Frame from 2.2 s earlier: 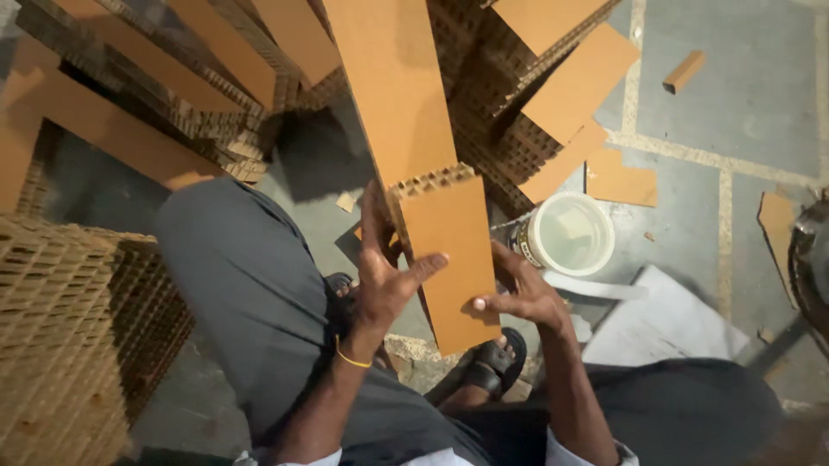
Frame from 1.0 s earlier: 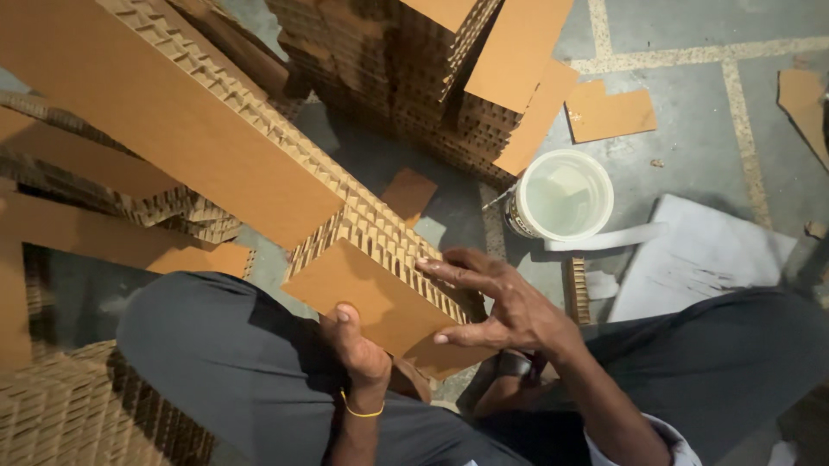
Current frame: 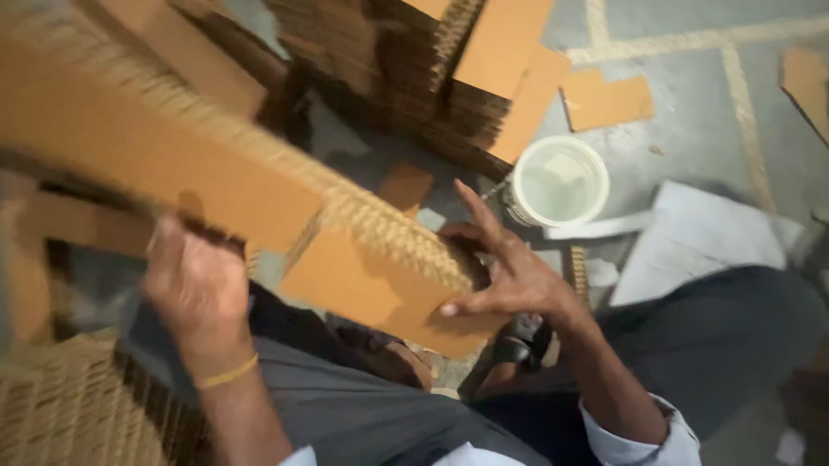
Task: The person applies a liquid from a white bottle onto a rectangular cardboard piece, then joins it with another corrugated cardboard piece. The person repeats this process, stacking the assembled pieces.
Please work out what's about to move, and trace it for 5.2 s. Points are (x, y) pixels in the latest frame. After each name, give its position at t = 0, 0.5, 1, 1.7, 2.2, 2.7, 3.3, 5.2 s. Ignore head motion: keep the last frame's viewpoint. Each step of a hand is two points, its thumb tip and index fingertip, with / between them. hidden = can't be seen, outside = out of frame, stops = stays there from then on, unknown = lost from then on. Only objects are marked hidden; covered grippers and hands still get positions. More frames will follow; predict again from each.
long layered honeycomb cardboard assembly: (240, 188) (275, 172) (258, 116) (270, 118) (279, 119) (268, 127) (256, 133) (320, 167)
short honeycomb cardboard block: (404, 189) (404, 189) (404, 189) (404, 189) (404, 189) (400, 211) (439, 229) outside
left hand: (177, 234)/(180, 214) (108, 106)/(144, 71) (33, 158)/outside unknown
right hand: (448, 311)/(466, 184) (451, 227)/(423, 197) (404, 241)/(418, 243) (462, 241)/(476, 236) (398, 253)/(422, 249) (407, 250)/(427, 259) (446, 263)/(473, 252) unknown

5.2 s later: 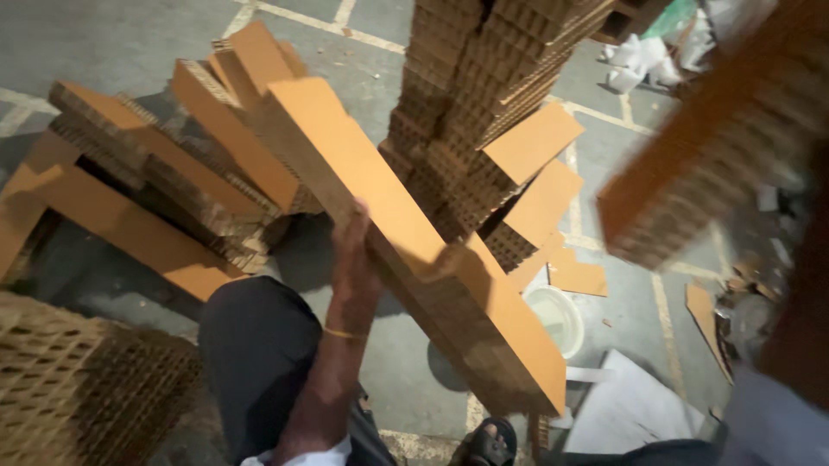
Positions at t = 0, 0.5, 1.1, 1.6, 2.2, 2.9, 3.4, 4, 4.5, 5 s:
long layered honeycomb cardboard assembly: (414, 259) (461, 304) (464, 310) (466, 315) (466, 312) (453, 304) (423, 268) (435, 245) (490, 254) (547, 266)
short honeycomb cardboard block: (712, 136) (484, 168) (465, 176) (463, 174) (461, 179) (443, 172) (342, 139) (347, 140) (393, 176) (427, 239)
left hand: (359, 205)/(372, 196) (414, 219)/(431, 218) (426, 221)/(433, 208) (430, 221)/(434, 205) (426, 221)/(434, 207) (399, 215)/(434, 219) (333, 203)/(363, 174) (360, 226)/(378, 192) (390, 244)/(420, 231) (413, 281)/(450, 255)
right hand: (814, 58)/(823, 41) (421, 66)/(443, 74) (406, 83)/(432, 91) (404, 87)/(430, 85) (415, 88)/(431, 94) (425, 68)/(445, 78) (645, 335)/(584, 338) (606, 376)/(514, 330) (619, 347)/(535, 305) (654, 346)/(625, 316)

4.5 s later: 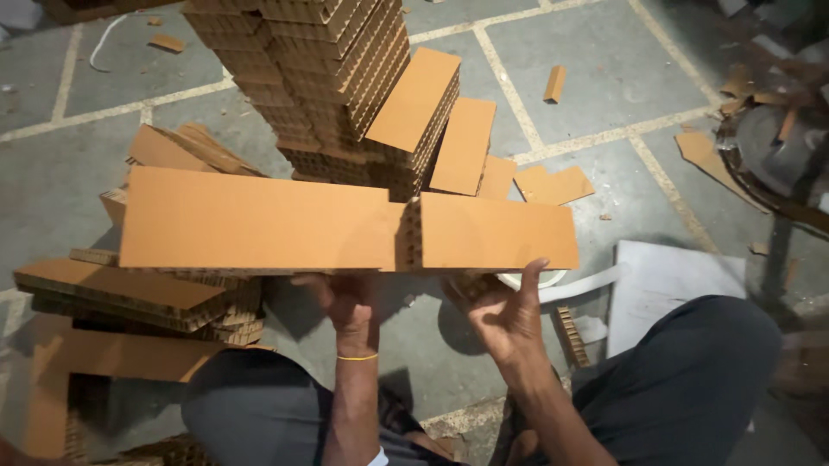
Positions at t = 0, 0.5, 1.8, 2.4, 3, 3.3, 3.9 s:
long layered honeycomb cardboard assembly: (395, 236) (444, 223) (497, 222) (482, 215) (502, 220) (489, 213) (485, 215)
short honeycomb cardboard block: (256, 220) (315, 262) (391, 285) (383, 262) (409, 225) (444, 218) (449, 197)
left hand: (301, 277)/(324, 249) (319, 308)/(351, 261) (408, 313)/(401, 311) (327, 300)/(326, 287) (335, 345)/(295, 261) (367, 347)/(284, 260) (373, 310)/(320, 278)
right hand: (547, 265)/(473, 255) (582, 246)/(554, 225) (610, 271)/(578, 228) (600, 261)/(573, 237) (596, 207)/(557, 200) (591, 172)/(550, 193) (586, 178)/(548, 196)

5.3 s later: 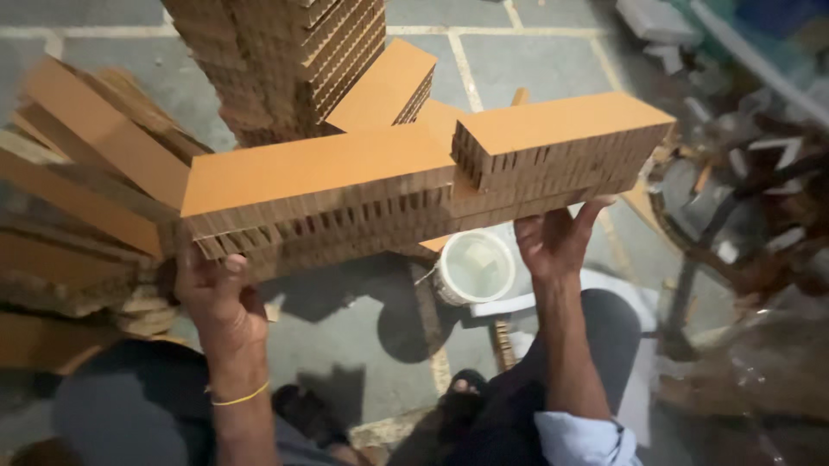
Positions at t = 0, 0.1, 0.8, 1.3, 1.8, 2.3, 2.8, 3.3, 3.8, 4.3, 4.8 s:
long layered honeycomb cardboard assembly: (447, 207) (444, 206) (413, 201) (375, 215) (337, 234) (316, 235) (320, 237) (319, 231) (313, 233) (333, 225) (324, 223)
short honeycomb cardboard block: (321, 179) (314, 174) (228, 172) (189, 199) (137, 216) (177, 213) (205, 220) (204, 214) (198, 218) (239, 217) (158, 189)
left hand: (238, 254)/(205, 209) (226, 253)/(197, 212) (110, 264)/(120, 211) (170, 294)/(189, 230) (213, 273)/(208, 235) (194, 281)/(198, 232) (226, 276)/(203, 240) (189, 277)/(195, 236) (181, 277)/(197, 235) (229, 278)/(208, 239) (186, 252)/(190, 218)
right hand: (612, 200)/(547, 174) (600, 191)/(553, 164) (545, 194)/(522, 180) (482, 216)/(478, 197) (485, 224)/(468, 204) (543, 215)/(525, 172) (491, 269)/(531, 181) (490, 266)/(526, 179) (490, 267)/(525, 180) (476, 283)/(543, 168) (551, 205)/(522, 159)

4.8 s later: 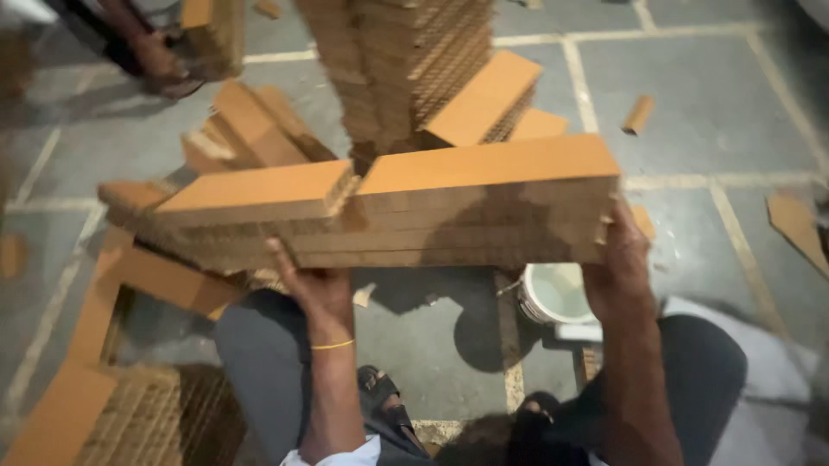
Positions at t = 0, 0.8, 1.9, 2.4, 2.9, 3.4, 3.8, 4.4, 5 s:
long layered honeycomb cardboard assembly: (382, 233) (377, 246) (429, 216) (435, 223) (409, 214) (394, 222) (397, 222) (388, 220) (413, 212)
short honeycomb cardboard block: (253, 197) (212, 210) (302, 172) (313, 228) (281, 251) (258, 274) (265, 268) (250, 258) (292, 236)
left hand: (273, 249)/(284, 221) (400, 259)/(386, 240) (341, 251)/(327, 224) (260, 246)/(280, 230) (243, 273)/(254, 247) (247, 299)/(247, 249) (253, 290)/(254, 245) (246, 286)/(256, 240) (268, 265)/(269, 250)
right hand: (616, 231)/(593, 178) (591, 219)/(565, 192) (604, 232)/(614, 200) (595, 225)/(593, 195) (619, 277)/(618, 229) (595, 284)/(610, 246) (587, 288)/(620, 242) (573, 278)/(590, 201) (598, 282)/(588, 266)

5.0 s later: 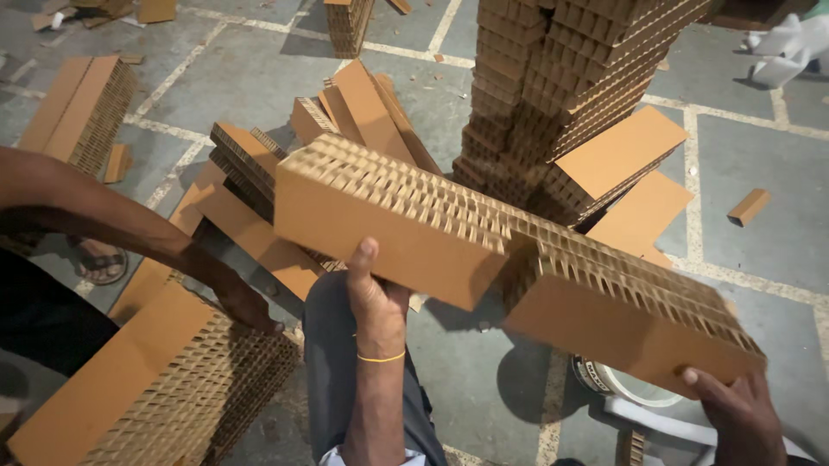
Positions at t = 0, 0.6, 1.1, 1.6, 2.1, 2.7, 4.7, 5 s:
long layered honeycomb cardboard assembly: (518, 246) (496, 272) (468, 258) (453, 263) (481, 258) (493, 258) (438, 273) (453, 222)
short honeycomb cardboard block: (391, 230) (403, 174) (374, 182) (391, 204) (385, 178) (397, 178) (351, 191) (336, 171)
left hand: (365, 253)/(367, 236) (392, 247)/(392, 216) (386, 238)/(387, 236) (380, 240)/(384, 226) (392, 230)/(391, 221) (399, 236)/(400, 224) (267, 230)/(250, 178) (190, 250)/(165, 216)
right hand: (690, 383)/(687, 364) (730, 315)/(680, 301) (733, 329)/(655, 317) (730, 357)/(677, 306) (694, 325)/(679, 321) (723, 320)/(683, 303) unknown

